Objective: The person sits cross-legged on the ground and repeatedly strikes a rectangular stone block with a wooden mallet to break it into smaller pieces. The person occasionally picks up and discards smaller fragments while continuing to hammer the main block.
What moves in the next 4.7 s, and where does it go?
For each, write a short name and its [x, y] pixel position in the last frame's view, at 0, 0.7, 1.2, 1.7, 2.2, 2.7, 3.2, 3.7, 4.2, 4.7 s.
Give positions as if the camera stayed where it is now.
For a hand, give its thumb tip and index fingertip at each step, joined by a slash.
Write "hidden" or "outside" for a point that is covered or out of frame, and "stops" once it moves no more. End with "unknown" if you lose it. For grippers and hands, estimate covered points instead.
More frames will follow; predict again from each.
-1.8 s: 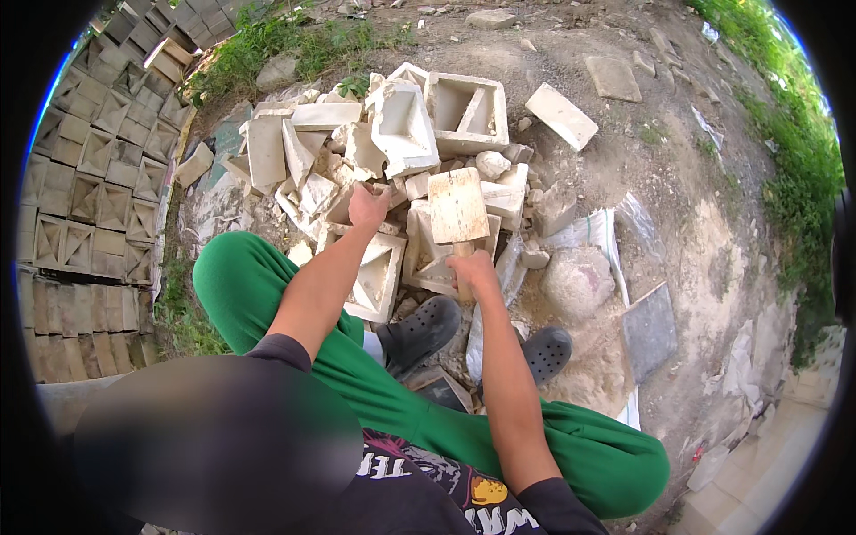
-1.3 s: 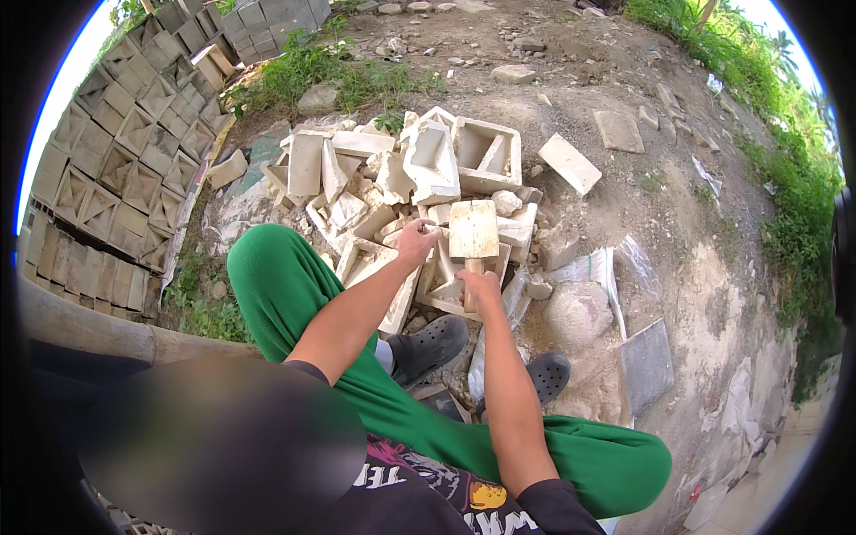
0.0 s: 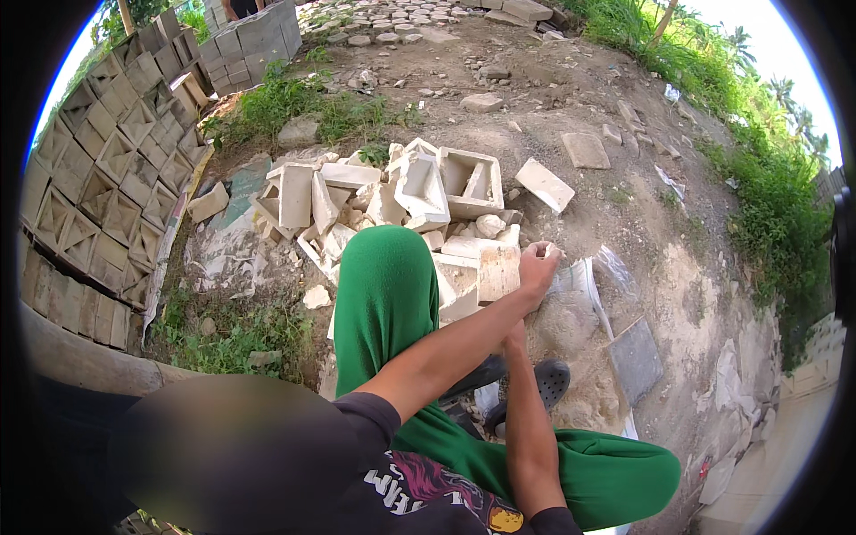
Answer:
wooden mallet: [499, 278] [569, 345] [573, 355] [575, 352] [595, 329] [582, 328] [561, 332] [568, 325] [566, 340] [567, 329]
small stone chunk: [546, 250] [543, 286] [553, 327] [549, 311] [555, 313] [527, 302] [525, 304] hidden hidden hidden
left hand: [556, 249]/[550, 245] [554, 294]/[547, 290] [558, 330]/[551, 326] [550, 317]/[549, 309] [552, 313]/[554, 310] [532, 300]/[530, 300] [526, 307]/[524, 306] [597, 244]/[596, 237] [575, 289]/[576, 284] [519, 374]/[523, 359]
right hand: [491, 310]/[499, 314] [551, 355]/[546, 364] [550, 372]/[548, 379] [551, 367]/[548, 372] [567, 344]/[566, 352] [559, 346]/[555, 354] [539, 355]/[536, 366] [553, 354]/[552, 366] [567, 371]/[571, 382] [555, 359]/[555, 370]

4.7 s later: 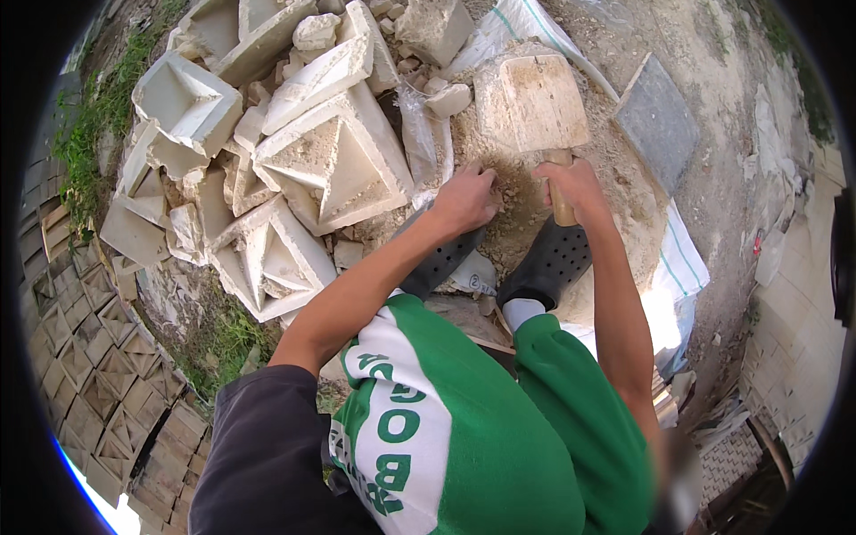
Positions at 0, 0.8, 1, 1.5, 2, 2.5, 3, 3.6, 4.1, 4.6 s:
wooden mallet: [542, 114] [558, 129] [559, 127] [553, 133] [564, 137] [539, 117] [559, 119] [532, 128] [555, 118] [549, 121]
flat stone shard: [490, 194] [500, 186] [495, 154] [511, 117] [508, 110] [492, 101] [484, 104] stops
left hand: [496, 207]/[493, 179] [499, 190]/[489, 180] [499, 156]/[483, 146] [513, 112]/[498, 101] [498, 120]/[495, 104] [486, 109]/[477, 98] [479, 114]/[469, 102] [469, 119]/[461, 103] stops
right hand: [541, 172]/[548, 187] [533, 177]/[537, 187] [529, 171]/[532, 180] [521, 178]/[524, 185] [532, 175]/[535, 185] [519, 163]/[530, 166] [528, 169]/[532, 171] [511, 172]/[518, 175] [529, 165]/[538, 162] [524, 170]/[533, 169]

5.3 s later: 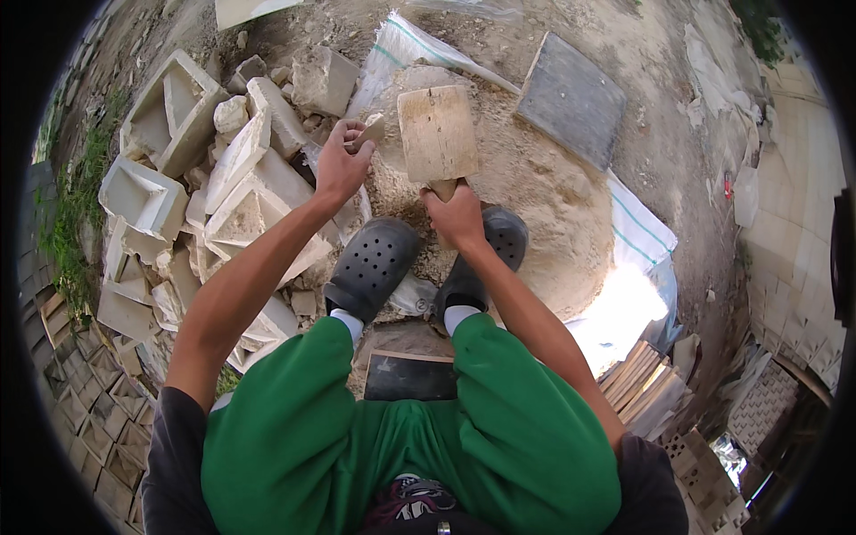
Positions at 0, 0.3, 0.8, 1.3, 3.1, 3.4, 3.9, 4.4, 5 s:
wooden mallet: [437, 140] [449, 129] [437, 127] [460, 133] [483, 111] [442, 127] [456, 127] [452, 137] [458, 144]
flat stone shard: [370, 131] [370, 131] [366, 130] [380, 126] [411, 146] [395, 145] [403, 141] [403, 131] [400, 125]
left hand: [372, 144]/[363, 130] [369, 145]/[360, 131] [367, 142]/[355, 130] [376, 138]/[369, 124] [394, 136]/[392, 131] [395, 135]/[392, 128] [395, 134]/[393, 129] [402, 136]/[393, 121] [403, 135]/[398, 114]
right hand: [428, 192]/[446, 184] [434, 184]/[451, 182] [430, 182]/[449, 177] [441, 185]/[451, 195] [445, 176]/[458, 167] [438, 185]/[451, 183] [445, 183]/[459, 184] [447, 191]/[459, 183] [450, 193]/[468, 185]

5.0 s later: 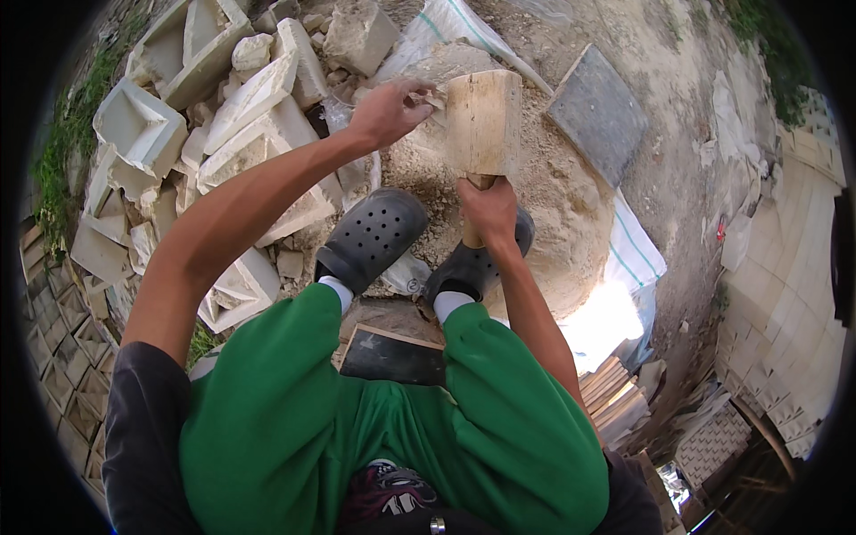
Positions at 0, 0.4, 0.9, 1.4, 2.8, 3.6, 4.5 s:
wooden mallet: [483, 131] [523, 118] [527, 108] [488, 100] [490, 117] [482, 107] [472, 111]
oblong pale stone fragment: hidden [369, 107] [369, 107] [411, 93] [440, 105] [435, 106] [432, 104]
left hand: [432, 109]/[431, 87] [443, 111]/[453, 92] [454, 110]/[455, 84] [422, 102]/[410, 79] [432, 112]/[431, 101] stops
right hand: [466, 177]/[483, 173] [490, 163]/[509, 163] [495, 155]/[516, 156] [479, 153]/[503, 143] [461, 171]/[467, 173] [463, 169]/[471, 173] [457, 170]/[465, 169]

